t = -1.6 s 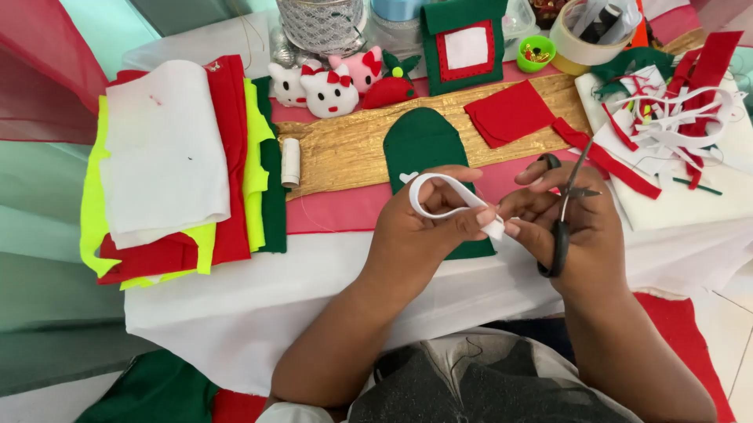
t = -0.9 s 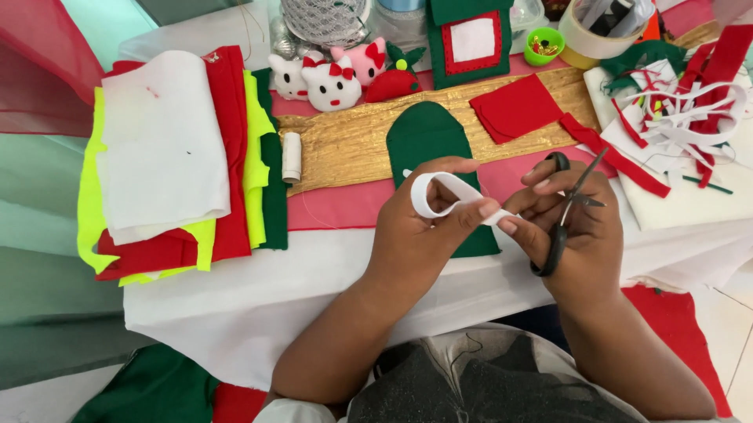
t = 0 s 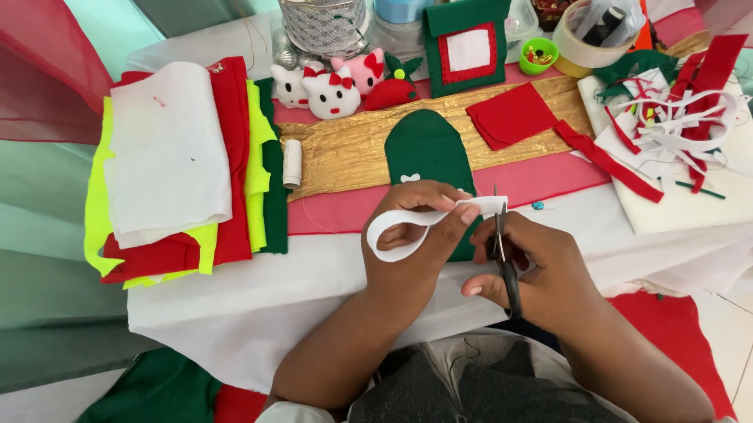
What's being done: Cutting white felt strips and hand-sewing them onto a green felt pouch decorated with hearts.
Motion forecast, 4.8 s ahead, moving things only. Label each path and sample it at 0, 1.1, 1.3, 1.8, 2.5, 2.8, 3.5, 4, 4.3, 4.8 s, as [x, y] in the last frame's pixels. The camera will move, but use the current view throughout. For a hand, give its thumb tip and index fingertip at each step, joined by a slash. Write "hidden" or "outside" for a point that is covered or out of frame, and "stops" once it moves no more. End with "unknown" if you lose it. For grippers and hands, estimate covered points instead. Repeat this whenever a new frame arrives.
white felt strip: [376, 229] [674, 154] [646, 172] [580, 231] [372, 139] [394, 90] [353, 55] [387, 92] [409, 105] [451, 150]
black-handled scissors: [504, 256] [697, 215] [707, 216] [697, 202] [532, 171] [536, 189] stops
green felt pouch with white hearts: [429, 167] [429, 167] [429, 167] [429, 167] [429, 167] [429, 167] [434, 167] [443, 128] [438, 134] [450, 171]
left hand: [468, 215]/[448, 210] [647, 173]/[627, 165] [639, 180]/[619, 173] [578, 226]/[587, 199] [355, 152]/[370, 136] [387, 80]/[406, 73] [332, 81]/[338, 62] [376, 93]/[389, 87] [419, 125]/[417, 132] [443, 154]/[448, 144]
right hand: [464, 288]/[485, 262] [652, 216]/[675, 226] [662, 213]/[681, 230] [621, 244]/[663, 183] [538, 213]/[547, 138] [443, 147]/[455, 109] [454, 106]/[442, 91] [476, 72]/[480, 58] [477, 74]/[481, 111] [435, 134]/[418, 142]

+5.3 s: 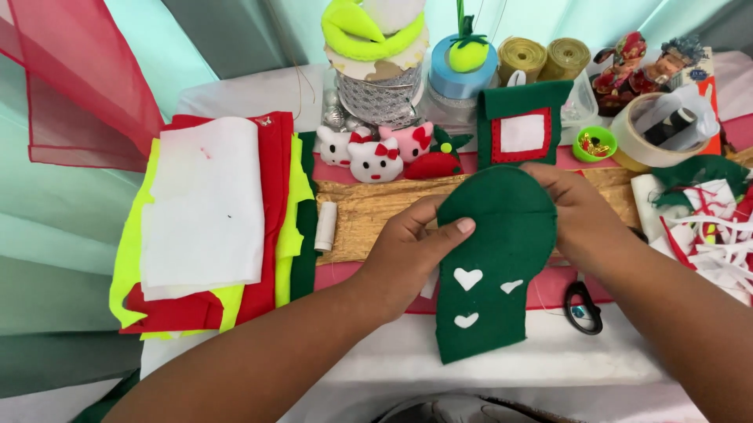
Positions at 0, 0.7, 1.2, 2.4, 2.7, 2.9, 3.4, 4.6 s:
white felt strip: [429, 283] [507, 244] [597, 198] [531, 203] [533, 207] [535, 210] [534, 213] [515, 215]
green felt pouch with white hearts: [491, 263] [497, 272] [510, 299] [485, 279] [485, 272] [487, 273] [488, 259] [478, 276]
left hand: [469, 225]/[474, 202] [472, 226]/[478, 229] [486, 256]/[489, 227] [445, 212]/[464, 200] [441, 205]/[459, 203] [432, 211]/[451, 205] [452, 188]/[459, 187] [462, 217]/[474, 212]
right hand: [503, 214]/[494, 197] [531, 183]/[525, 178] [632, 187]/[659, 161] [524, 204]/[501, 186] [520, 212]/[500, 197] [526, 203]/[511, 201] [526, 200]/[511, 206] [503, 223]/[491, 210]

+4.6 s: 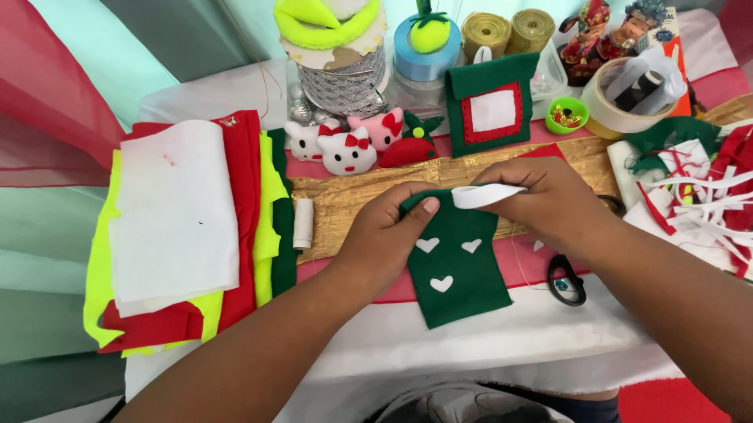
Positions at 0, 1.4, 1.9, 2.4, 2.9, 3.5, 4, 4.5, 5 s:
white felt strip: [488, 194] [504, 199] [529, 170] [506, 160] [510, 159] [510, 165] [493, 156] [481, 110] [487, 94]
green felt pouch with white hearts: [455, 258] [465, 301] [461, 304] [464, 305] [466, 304] [464, 305] [473, 276] [455, 243] [458, 252]
left hand: [433, 201]/[446, 195] [474, 241]/[475, 241] [462, 232]/[471, 233] [468, 236]/[477, 237] [466, 232]/[474, 223] [466, 235]/[472, 217] [443, 208]/[446, 191] [422, 191]/[420, 176] [430, 198]/[431, 183]
right hand: [477, 203]/[464, 191] [513, 209]/[499, 195] [523, 167]/[540, 158] [500, 160]/[492, 145] [506, 153]/[500, 145] [503, 169]/[498, 159] [520, 166]/[500, 136] [516, 130]/[517, 165] [508, 146]/[474, 157]

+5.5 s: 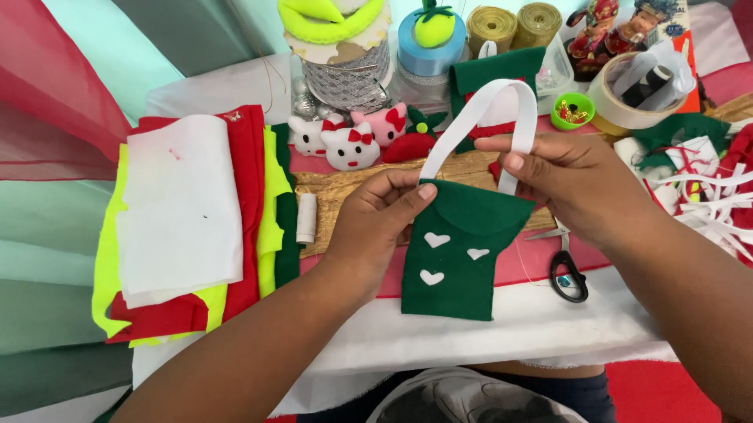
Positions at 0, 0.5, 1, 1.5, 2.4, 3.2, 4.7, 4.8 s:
white felt strip: [492, 89] [488, 88] [478, 88] [494, 106] [460, 202] [538, 154] [490, 170] [463, 168]
green felt pouch with white hearts: [461, 247] [455, 245] [450, 244] [453, 250] [460, 271] [449, 268] [460, 271] [460, 274]
left hand: [432, 191]/[429, 181] [424, 186]/[423, 179] [420, 183]/[419, 176] [435, 197]/[433, 190] [466, 232]/[466, 230] [432, 214]/[430, 221] [460, 229]/[459, 227] [462, 233]/[461, 230]
right hand: [506, 161]/[482, 145] [515, 147]/[487, 140] [513, 161]/[495, 137] [538, 171]/[522, 152] [479, 211]/[458, 180] [638, 95]/[634, 132] [501, 199]/[516, 213] [493, 204]/[492, 198]

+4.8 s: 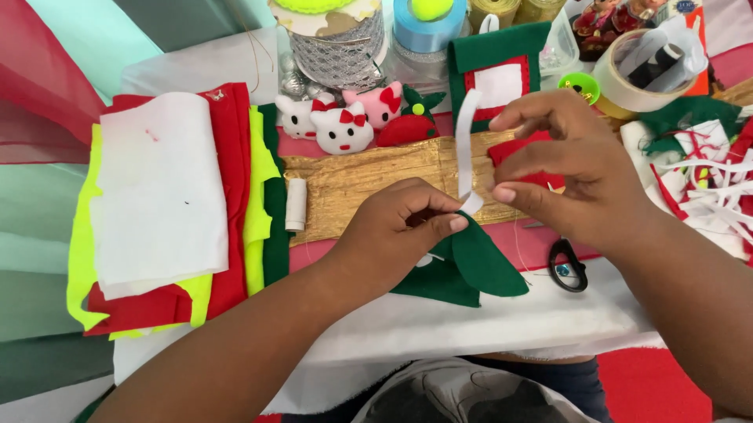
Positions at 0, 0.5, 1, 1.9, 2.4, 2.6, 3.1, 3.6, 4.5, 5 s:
white felt strip: [464, 150] [482, 202] [485, 185] [473, 216] [519, 193] [534, 160] [526, 155] [505, 176] [474, 217] [463, 202]
green felt pouch with white hearts: [459, 263] [461, 257] [459, 252] [432, 302] [414, 236] [436, 213] [458, 221] [457, 246] [438, 293] [430, 281]
left hand: [461, 220]/[461, 216] [460, 217]/[457, 220] [460, 210]/[461, 209] [448, 223]/[476, 211] [413, 162]/[476, 194] [383, 143]/[458, 169] [453, 227]/[461, 187] [448, 210]/[459, 188] [464, 256]/[461, 245] [456, 243]/[454, 239]
right hand: [496, 189]/[494, 182] [475, 227]/[473, 206] [479, 210]/[481, 209] [481, 227]/[457, 203] [490, 187]/[494, 195] [502, 155]/[508, 154] [497, 168]/[504, 144] [486, 196]/[480, 157] [467, 246]/[442, 193] [490, 203]/[470, 161]

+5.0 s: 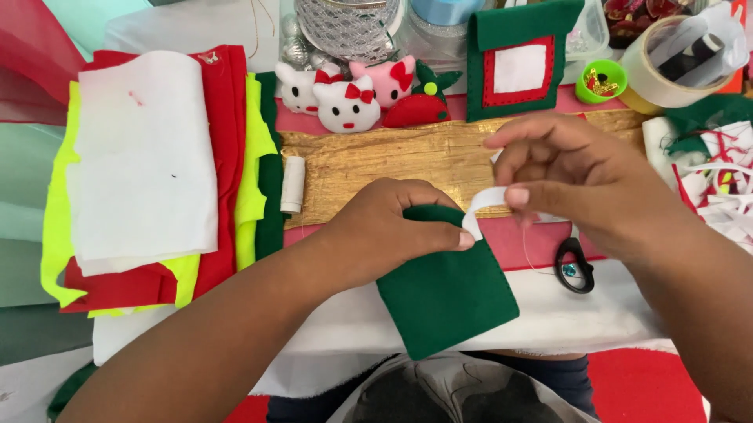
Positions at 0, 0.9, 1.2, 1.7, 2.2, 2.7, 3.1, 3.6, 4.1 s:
white felt strip: [488, 197] [493, 213] [474, 210] [448, 169] stops
green felt pouch with white hearts: [445, 282] [423, 281] [405, 264] [419, 239] stops
needle with white thread: [525, 247] [525, 247] [532, 229] [536, 236] [525, 219] [561, 177] [574, 172] [494, 199] [496, 214]
left hand: [470, 239]/[467, 234] [432, 218]/[434, 221] [414, 206]/[406, 201] [420, 168]/[422, 119] [505, 248]/[511, 230] [494, 237]/[501, 235] [485, 217]/[492, 222] [475, 208]/[485, 211] [478, 212]/[488, 221]
right hand: [510, 197]/[491, 149] [581, 186]/[565, 202] [559, 195]/[543, 196] [549, 187]/[540, 203] [525, 198]/[526, 203] [623, 123]/[633, 119] [667, 120]/[667, 110] [717, 81]/[707, 89] [501, 212]/[485, 199]

